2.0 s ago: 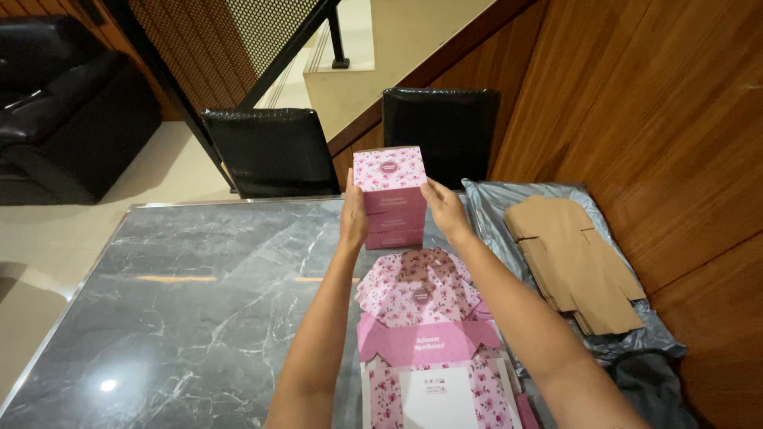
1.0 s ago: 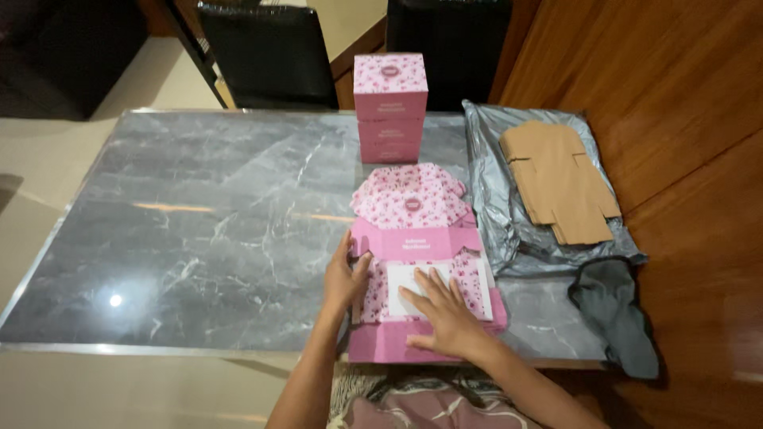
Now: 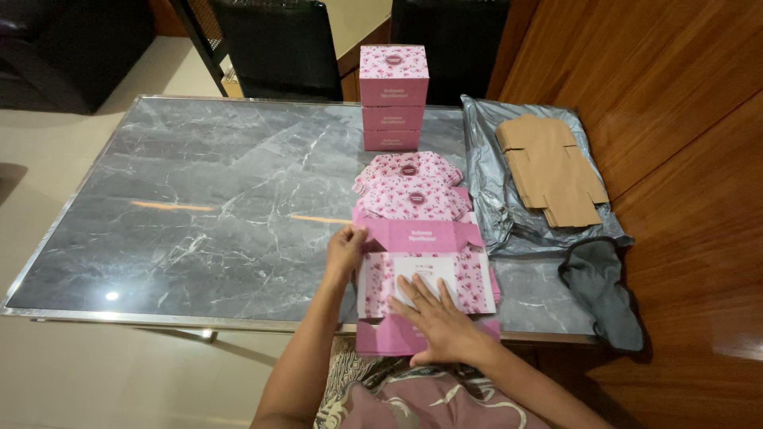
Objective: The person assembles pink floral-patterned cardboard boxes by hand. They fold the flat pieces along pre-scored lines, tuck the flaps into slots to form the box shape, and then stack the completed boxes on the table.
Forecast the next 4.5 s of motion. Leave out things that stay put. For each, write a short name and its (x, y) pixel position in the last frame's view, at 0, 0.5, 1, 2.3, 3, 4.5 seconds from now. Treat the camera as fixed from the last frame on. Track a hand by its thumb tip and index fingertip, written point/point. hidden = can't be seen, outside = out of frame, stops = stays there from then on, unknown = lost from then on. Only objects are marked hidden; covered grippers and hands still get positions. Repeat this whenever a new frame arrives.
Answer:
pink floral cardboard box blank: (422, 255) (418, 265) (438, 256) (442, 228) (432, 204) (441, 222)
left hand: (364, 229)/(364, 239) (347, 229)/(355, 236) (332, 228)/(370, 222) (410, 291)/(423, 262) (411, 275)/(417, 256) (387, 314)/(389, 312)
right hand: (417, 367)/(390, 299) (408, 360)/(395, 320) (419, 323)/(409, 302) (463, 306)/(460, 288) (409, 313)/(420, 270) (478, 272)/(464, 266)

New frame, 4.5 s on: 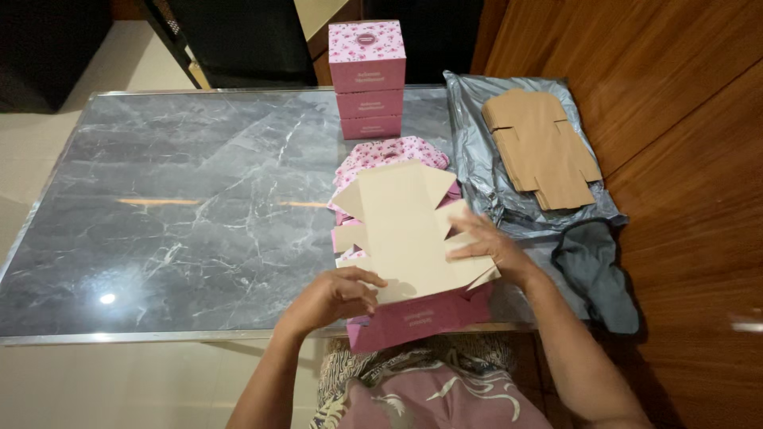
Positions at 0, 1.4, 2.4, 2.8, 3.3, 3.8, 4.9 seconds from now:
pink floral cardboard box blank: (403, 232) (399, 208) (403, 213) (415, 226) (410, 242) (405, 270) (406, 265)
left hand: (372, 308)/(373, 306) (399, 242)/(398, 213) (355, 230)/(325, 198) (354, 267)/(349, 270) (340, 245)/(336, 250) (344, 262)/(337, 270) (352, 266)/(345, 269)
right hand: (466, 255)/(451, 250) (402, 252)/(396, 220) (437, 240)/(477, 188) (523, 197)/(513, 186) (448, 209)/(458, 163) (430, 250)/(420, 233) (427, 271)/(435, 215)

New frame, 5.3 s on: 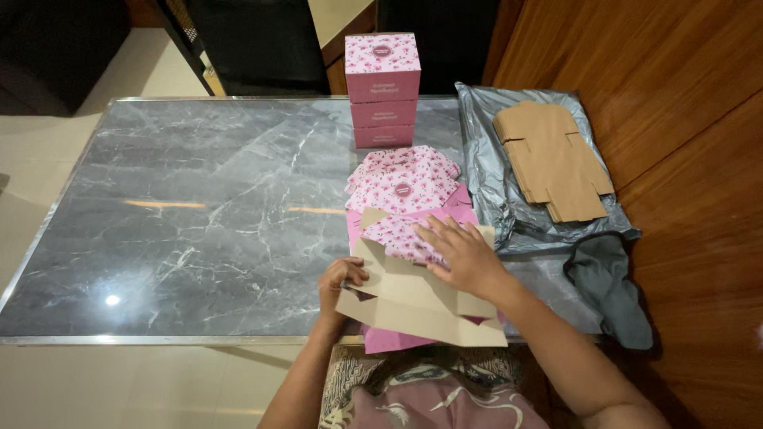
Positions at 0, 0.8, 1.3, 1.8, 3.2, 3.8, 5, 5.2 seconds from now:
pink floral cardboard box blank: (420, 276) (419, 242) (420, 240) (422, 244) (424, 237) (419, 241) (418, 232) (421, 230)
left hand: (366, 282)/(356, 283) (376, 293)/(358, 288) (347, 237)/(336, 219) (378, 232)/(393, 195) (434, 251)/(418, 208) (409, 243)/(406, 205) (423, 272)/(420, 241) (390, 241)/(394, 226)
right hand: (428, 266)/(418, 225) (472, 193)/(493, 155) (471, 223)/(492, 193) (431, 253)/(442, 212) (512, 233)/(511, 219) (411, 305)/(421, 253) (467, 302)/(478, 286) (439, 335)/(432, 328)

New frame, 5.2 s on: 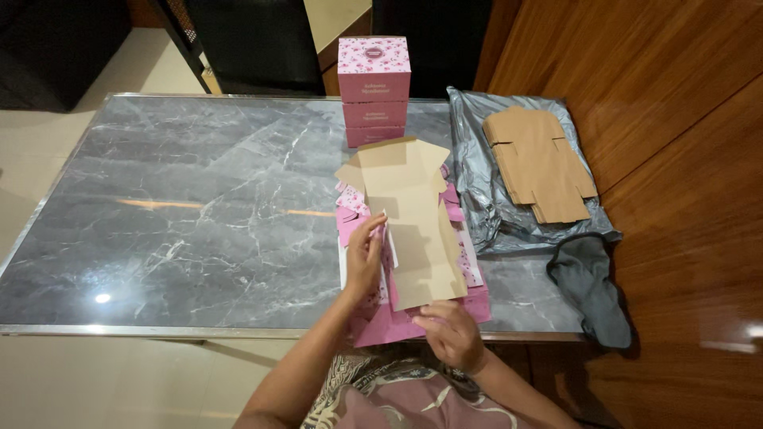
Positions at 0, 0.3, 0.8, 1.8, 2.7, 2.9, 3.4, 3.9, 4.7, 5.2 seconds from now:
pink floral cardboard box blank: (409, 224) (410, 221) (409, 213) (412, 214) (394, 223) (394, 225) (386, 240) (392, 240) (391, 219) (407, 200)
left hand: (379, 234)/(383, 220) (384, 224)/(379, 201) (405, 226)/(390, 225) (420, 249)/(417, 250) (407, 264)/(410, 266) (405, 257)/(403, 257) (405, 216)/(419, 242) (402, 223)/(413, 235) (418, 217)/(432, 238) (425, 242)/(419, 241)
right hand: (424, 326)/(418, 318) (398, 317)/(404, 293) (421, 295)/(431, 288) (439, 260)/(443, 254) (470, 221)/(475, 199) (472, 223)/(471, 214) (460, 245)/(451, 237) (484, 234)/(479, 226) (442, 254)/(438, 236) (448, 250)/(445, 233)

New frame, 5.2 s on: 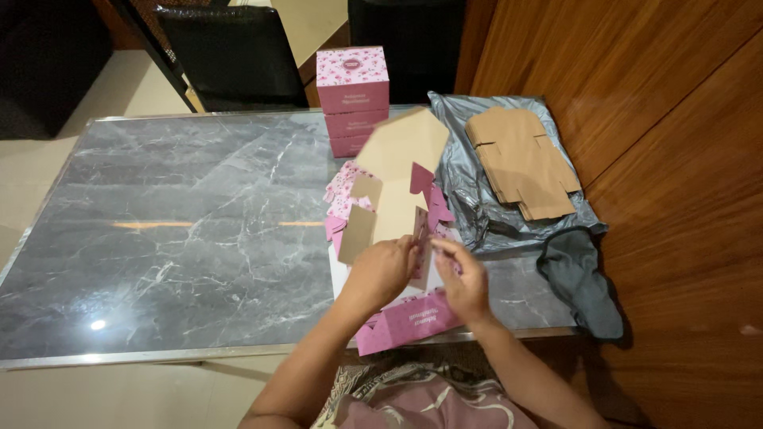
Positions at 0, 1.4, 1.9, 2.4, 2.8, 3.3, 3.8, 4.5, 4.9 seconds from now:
pink floral cardboard box blank: (393, 209) (420, 210) (411, 217) (420, 224) (421, 228) (407, 215) (412, 215) (415, 214) (420, 216)
left hand: (413, 250)/(408, 249) (414, 272)/(404, 259) (414, 273)/(404, 261) (376, 223)/(401, 208) (375, 230)/(392, 220) (394, 240)/(401, 274) (407, 249)/(418, 274) (408, 241)/(431, 248) (409, 246)/(429, 239)
right hand: (437, 256)/(433, 240) (433, 245)/(436, 237) (421, 266)/(416, 244) (420, 261)/(421, 243) (421, 261)/(430, 230) (442, 231)/(440, 223) (438, 235)/(441, 221) (440, 232)/(444, 218) (442, 232)/(442, 215)

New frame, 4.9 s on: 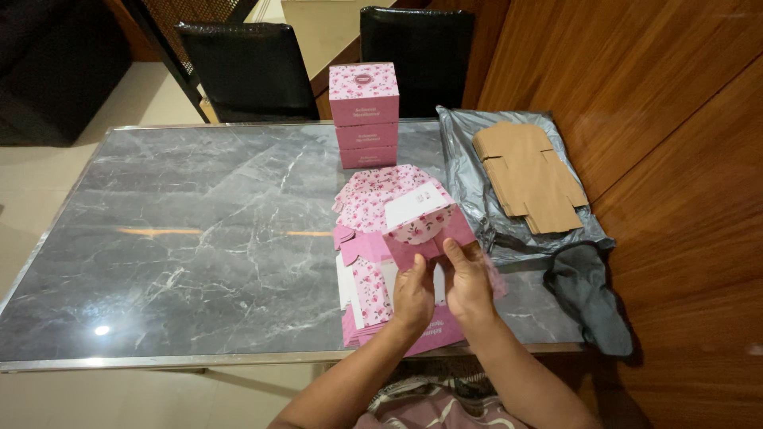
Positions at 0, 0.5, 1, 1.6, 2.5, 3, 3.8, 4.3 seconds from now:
pink floral cardboard box blank: (427, 226) (452, 226) (412, 262) (408, 265) (407, 266) (408, 264) (401, 261) (393, 256)
left hand: (416, 256)/(436, 249) (448, 271)/(449, 254) (371, 285)/(346, 232) (372, 262)/(350, 237) (369, 261)/(372, 246) (371, 260)/(376, 258) (378, 290)/(352, 231) (372, 286)/(342, 232)
right hand: (449, 242)/(450, 226) (437, 238)/(445, 216) (455, 299)/(436, 250) (499, 244)/(490, 231) (435, 273)/(452, 239) (435, 272)/(451, 238) (434, 283)/(452, 247) (430, 295)/(450, 267)

